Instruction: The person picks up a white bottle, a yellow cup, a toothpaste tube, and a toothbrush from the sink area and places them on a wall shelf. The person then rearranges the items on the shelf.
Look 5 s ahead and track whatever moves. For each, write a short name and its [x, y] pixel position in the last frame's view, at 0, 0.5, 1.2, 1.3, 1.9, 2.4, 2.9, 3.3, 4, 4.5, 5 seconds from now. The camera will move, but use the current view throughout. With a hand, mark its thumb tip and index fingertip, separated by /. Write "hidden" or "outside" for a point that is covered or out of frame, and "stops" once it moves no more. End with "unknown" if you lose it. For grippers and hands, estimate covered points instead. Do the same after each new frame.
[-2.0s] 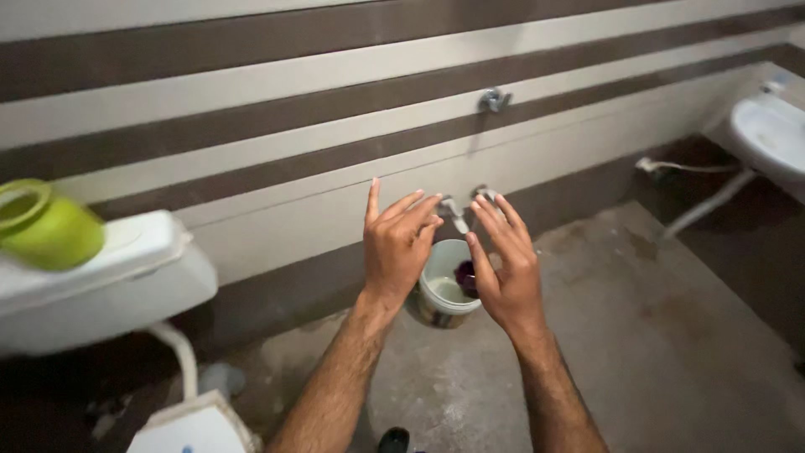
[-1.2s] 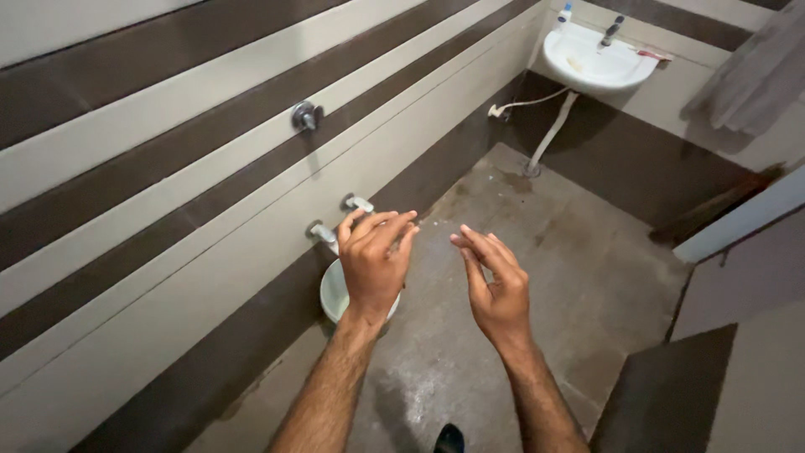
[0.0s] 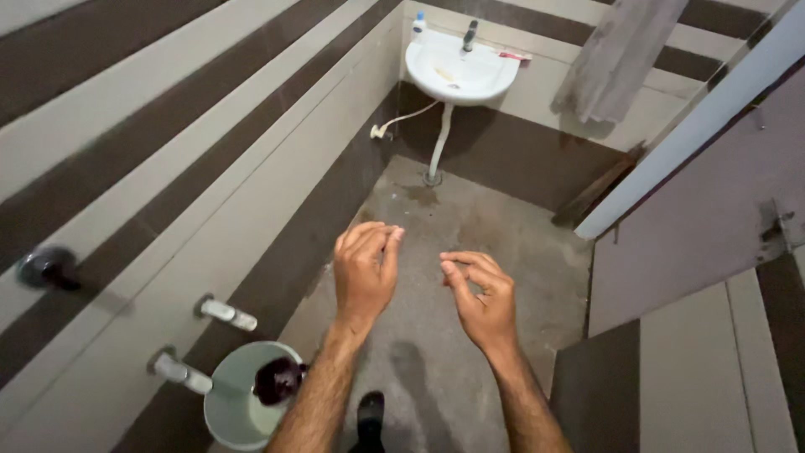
small white Cetaphil bottle with blue cap: [419, 25] [419, 25] [419, 25] [419, 25] [419, 25] [419, 25] [419, 25] [419, 25] [419, 25] [420, 23] [413, 5]
left hand: [399, 234]/[397, 236] [414, 176]/[412, 143] [431, 106]/[417, 70] [433, 98]/[418, 61] [452, 68]/[439, 43] [456, 30]/[456, 24] [449, 25]/[444, 17] [447, 11]/outside [425, 5]/outside [413, 13]/[405, 0] [424, 2]/outside
right hand: [445, 266]/[445, 276] [431, 188]/[433, 168] [460, 120]/[463, 107] [467, 108]/[475, 89] [485, 79]/[483, 69] [480, 53]/[480, 55] [477, 31]/[481, 22] [473, 15]/[479, 3] [424, 13]/outside [422, 11]/[422, 7] outside

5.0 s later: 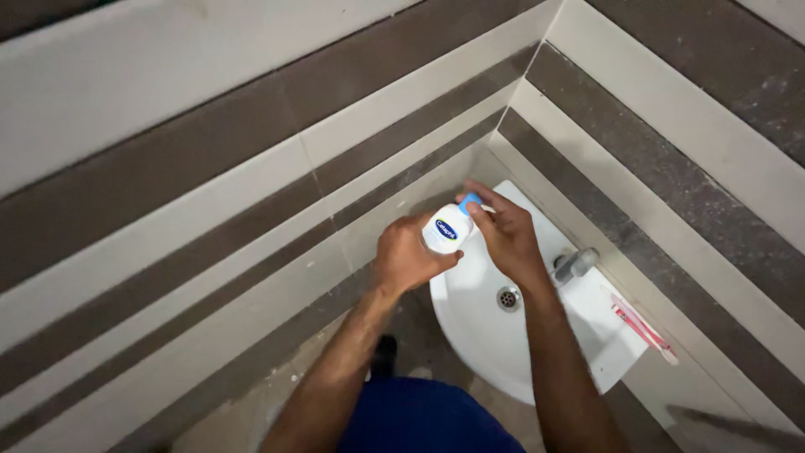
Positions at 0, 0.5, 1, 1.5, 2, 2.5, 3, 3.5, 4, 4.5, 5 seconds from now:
small white Cetaphil bottle with blue cap: [449, 226] [444, 271] [363, 353] [272, 418] outside outside outside outside outside outside outside
left hand: [459, 255]/[448, 220] [467, 307]/[447, 280] [343, 391]/[391, 359] outside/[300, 429] outside outside outside outside outside outside unknown
right hand: [470, 207]/[468, 185] [456, 235]/[447, 221] [376, 296]/[349, 317] [257, 378]/[239, 395] outside outside outside outside outside outside unknown

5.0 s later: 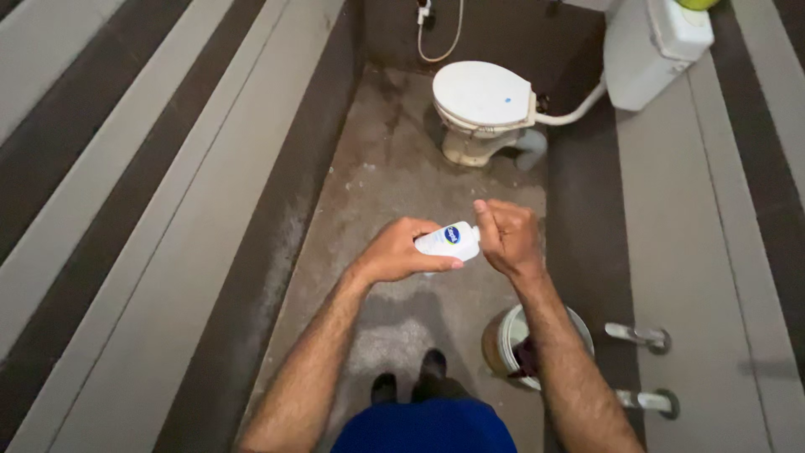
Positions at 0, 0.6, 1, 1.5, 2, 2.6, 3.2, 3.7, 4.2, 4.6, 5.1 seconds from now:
small white Cetaphil bottle with blue cap: [452, 240] [454, 84] [463, 42] outside outside outside outside outside outside outside outside
left hand: [455, 267]/[447, 252] [469, 114]/[437, 88] [475, 74]/[450, 48] outside outside outside outside outside outside outside outside
right hand: [479, 202]/[489, 227] [468, 60]/[463, 76] [468, 11]/[478, 33] outside outside outside outside outside outside outside outside

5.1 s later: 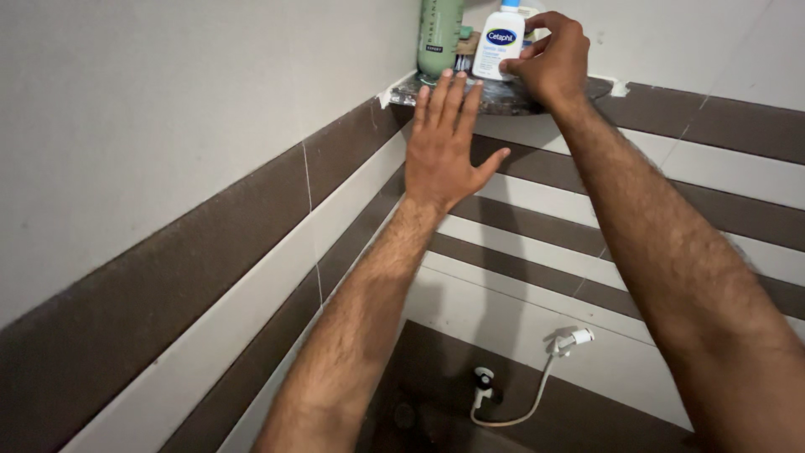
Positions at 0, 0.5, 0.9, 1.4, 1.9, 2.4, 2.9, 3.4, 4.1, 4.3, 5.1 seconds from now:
small white Cetaphil bottle with blue cap: [499, 42] [499, 46] [499, 46] [499, 46] [499, 46] [499, 46] [499, 46] [499, 46] [505, 35] [505, 28] [502, 20]
left hand: [506, 149]/[476, 81] [507, 151]/[475, 81] [495, 144]/[476, 80] [556, 204]/[523, 138] outside outside outside [609, 174]/[619, 124] [521, 27]/outside [520, 31]/outside [516, 38]/[490, 5]
right hand: [505, 66]/[528, 29] [524, 55]/[533, 31] [559, 92]/[553, 77] [693, 230]/[688, 209] outside outside outside outside [559, 43]/[584, 2] [542, 32]/outside [539, 41]/[550, 5]

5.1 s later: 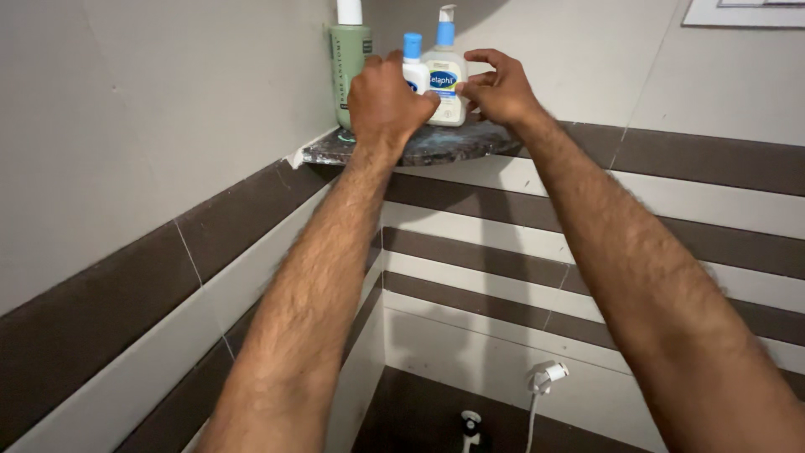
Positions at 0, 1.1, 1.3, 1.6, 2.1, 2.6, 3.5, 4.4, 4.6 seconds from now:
small white Cetaphil bottle with blue cap: [414, 77] [328, 56] [329, 66] [327, 44] [333, 95] [332, 96] [335, 91] [326, 104] [326, 104]
Cetaphil pump bottle: [444, 83] [400, 93] [416, 94] [430, 93] [447, 89] [432, 88] [426, 87] [426, 94] [426, 94]
left hand: [430, 92]/[402, 64] [344, 64]/[322, 44] [341, 82]/[321, 65] [352, 83]/[325, 74] [353, 117]/[312, 80] [350, 119]/[312, 82] [344, 103]/[319, 102] [415, 141]/[411, 104] [456, 158]/[458, 115]
right hand: [461, 91]/[469, 58] [429, 98]/[430, 67] [444, 98]/[447, 69] [454, 98]/[463, 70] [463, 93]/[480, 68] [450, 93]/[464, 71] [446, 101]/[459, 75] [487, 107]/[485, 97] [506, 143]/[504, 117]

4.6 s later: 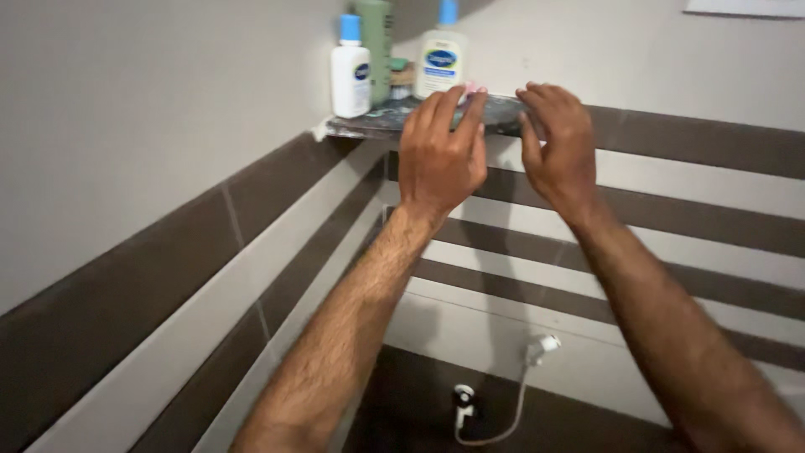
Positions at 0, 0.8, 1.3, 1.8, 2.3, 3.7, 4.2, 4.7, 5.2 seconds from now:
left hand: [475, 132]/[480, 89] [715, 273]/[750, 225] outside outside outside unknown
right hand: [522, 118]/[521, 92] [780, 333]/outside outside outside outside unknown

